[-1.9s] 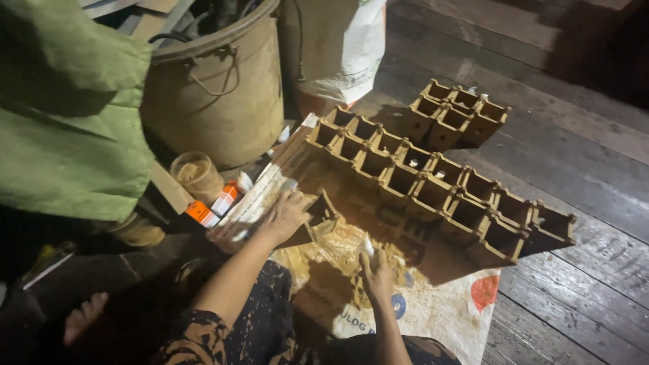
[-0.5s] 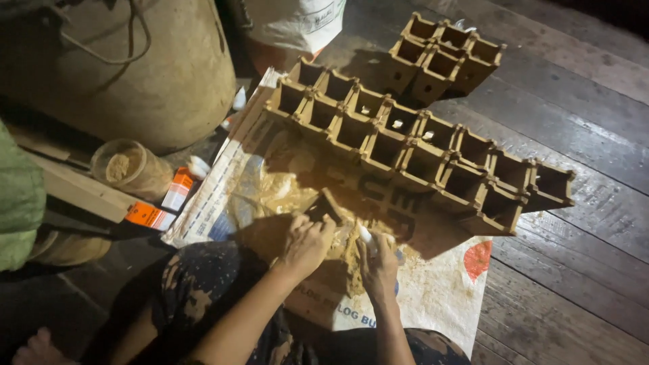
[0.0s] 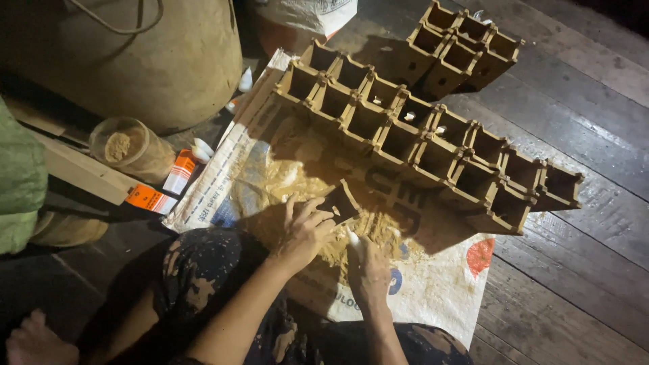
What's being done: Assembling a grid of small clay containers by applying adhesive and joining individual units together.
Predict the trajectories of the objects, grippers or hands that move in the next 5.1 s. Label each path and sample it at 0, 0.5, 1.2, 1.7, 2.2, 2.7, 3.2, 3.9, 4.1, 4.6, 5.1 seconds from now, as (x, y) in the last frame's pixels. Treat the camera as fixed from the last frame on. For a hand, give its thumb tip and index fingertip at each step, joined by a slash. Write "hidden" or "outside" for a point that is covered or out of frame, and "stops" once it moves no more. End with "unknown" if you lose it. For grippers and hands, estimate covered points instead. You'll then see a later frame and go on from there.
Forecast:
square clay container: (335, 206) (335, 203) (331, 208) (333, 209) (337, 207) (335, 225) (341, 223) (338, 225) (341, 227) (351, 232) (353, 228)
small white glue bottle: (355, 241) (368, 246) (405, 256) (435, 264) stops
left hand: (331, 237)/(331, 230) (332, 234)/(331, 229) (340, 245)/(313, 180) (334, 248)/(318, 186) (334, 193)/(343, 170) (323, 215)/(338, 196) (338, 248)/(352, 193) (317, 237)/(353, 193) (317, 238)/(356, 196) (328, 239)/(365, 208) (331, 245)/(365, 203)
right hand: (354, 250)/(359, 240) (364, 252)/(369, 251) (436, 274)/(463, 264) (367, 259)/(369, 240) (366, 252)/(359, 248) (368, 239)/(370, 236) (361, 240)/(361, 236) (349, 254)/(353, 249) (346, 256)/(350, 251) (347, 259)/(357, 247) (354, 252)/(361, 243)

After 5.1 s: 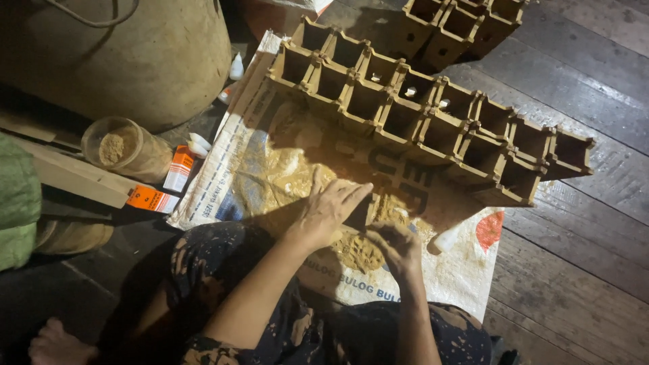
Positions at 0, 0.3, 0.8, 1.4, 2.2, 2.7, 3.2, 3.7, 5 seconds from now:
square clay container: (358, 213) (354, 213) (355, 219) (360, 233) (359, 230) (357, 226) (348, 214) (347, 223) (341, 228)
left hand: (338, 231)/(368, 186) (338, 232)/(366, 188) (329, 231)/(360, 201) (335, 237)/(367, 209) (333, 236)/(360, 207) (331, 241)/(361, 210) (332, 243)/(333, 197) (326, 244)/(336, 201) (315, 242)/(331, 216)
right hand: (362, 237)/(368, 227) (367, 230)/(372, 220) (378, 235)/(374, 230) (383, 221)/(384, 222) (390, 232)/(378, 220) (367, 227)/(396, 207) (385, 228)/(384, 223) (390, 234)/(387, 235) (349, 213)/(352, 204)

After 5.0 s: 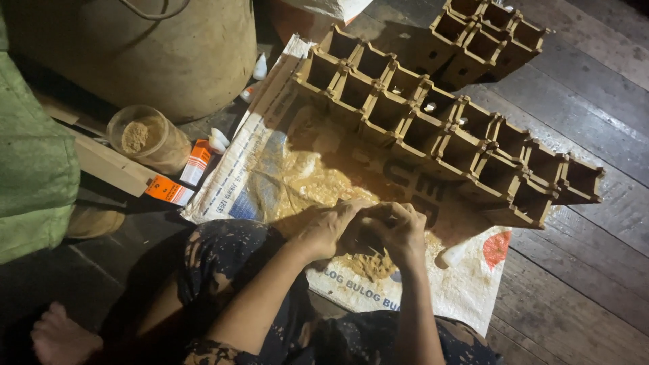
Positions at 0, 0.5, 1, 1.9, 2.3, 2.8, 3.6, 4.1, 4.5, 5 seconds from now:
square clay container: (359, 233) (364, 227) (363, 222) (364, 220) (366, 222) (366, 220) (364, 223) (368, 225) stops
left hand: (332, 245)/(350, 221) (338, 251)/(348, 211) (328, 238)/(353, 189) (330, 239)/(352, 187) (325, 235)/(357, 193) (326, 236)/(354, 190) (321, 235)/(355, 192) (325, 236)/(359, 195) (326, 240)/(364, 198) (321, 233)/(363, 196)
right hand: (368, 219)/(372, 211) (392, 246)/(390, 247) (387, 249)/(386, 251) (382, 271)/(379, 261) (368, 249)/(366, 252) (366, 247)/(358, 235) (372, 269)/(377, 265) (360, 242)/(358, 237) (371, 251)/(360, 239) (376, 256)/(360, 235)

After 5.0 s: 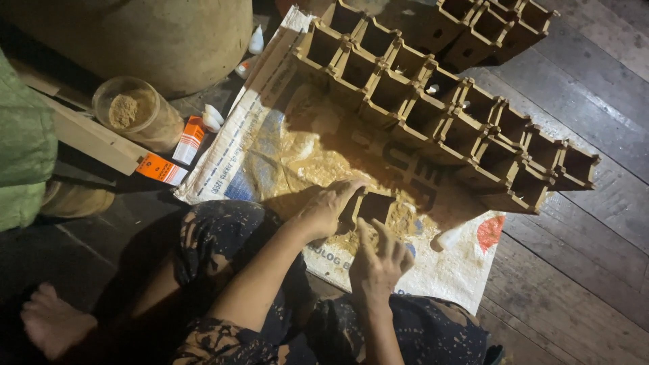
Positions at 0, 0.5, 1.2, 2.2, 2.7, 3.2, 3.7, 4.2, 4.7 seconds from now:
small white glue bottle: (447, 238) (447, 238) (450, 239) (398, 250) (395, 249) (395, 250) (394, 249) (402, 252) (412, 229)
left hand: (322, 217)/(365, 180) (323, 221)/(358, 177) (335, 224)/(354, 176) (345, 222)/(354, 168) (327, 217)/(353, 168) (325, 217)/(353, 168) (330, 216)/(353, 170) (325, 216)/(353, 169) (319, 220)/(358, 175)
right hand: (377, 240)/(362, 220) (384, 242)/(379, 236) (438, 239)/(449, 241) (394, 254)/(404, 243) (392, 253)/(401, 242) (391, 252)/(400, 242) (391, 250)/(399, 244) (397, 250)/(407, 246) (406, 230)/(416, 224)

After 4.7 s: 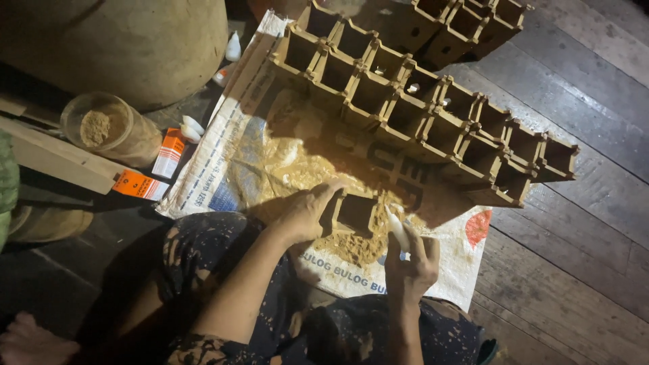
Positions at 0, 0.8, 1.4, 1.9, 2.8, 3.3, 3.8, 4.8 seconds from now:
small white glue bottle: (399, 231) (392, 227) (395, 229) (396, 230) (363, 220) (370, 222) (363, 253) (404, 251)
right hand: (393, 232)/(403, 226) (390, 228)/(398, 222) (392, 228)/(401, 223) (389, 229)/(400, 224) (365, 220)/(368, 216) (371, 224)/(374, 219) (358, 254)/(366, 247) (395, 256)/(409, 246)

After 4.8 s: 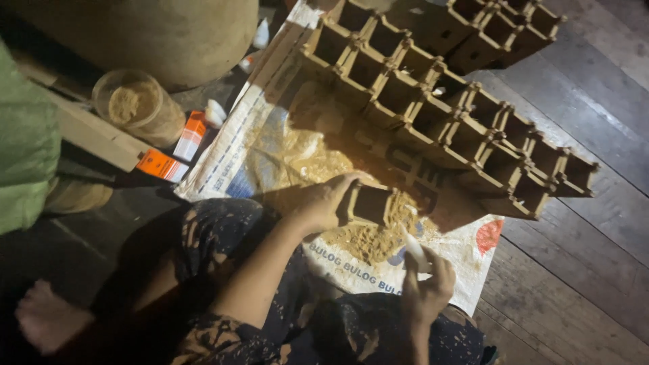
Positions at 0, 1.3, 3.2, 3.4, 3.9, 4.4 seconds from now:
square clay container: (366, 204) (400, 234) (569, 209) stops
left hand: (336, 221)/(360, 173) (375, 250)/(376, 194) (342, 258)/(338, 246) (341, 261)/(334, 248) (340, 265)/(339, 249) (347, 253)/(341, 252)
right hand: (408, 256)/(423, 248) (387, 255)/(396, 240) (569, 215)/(581, 191) (556, 208)/(569, 178) (562, 191)/(555, 191) (554, 200)/(556, 183)

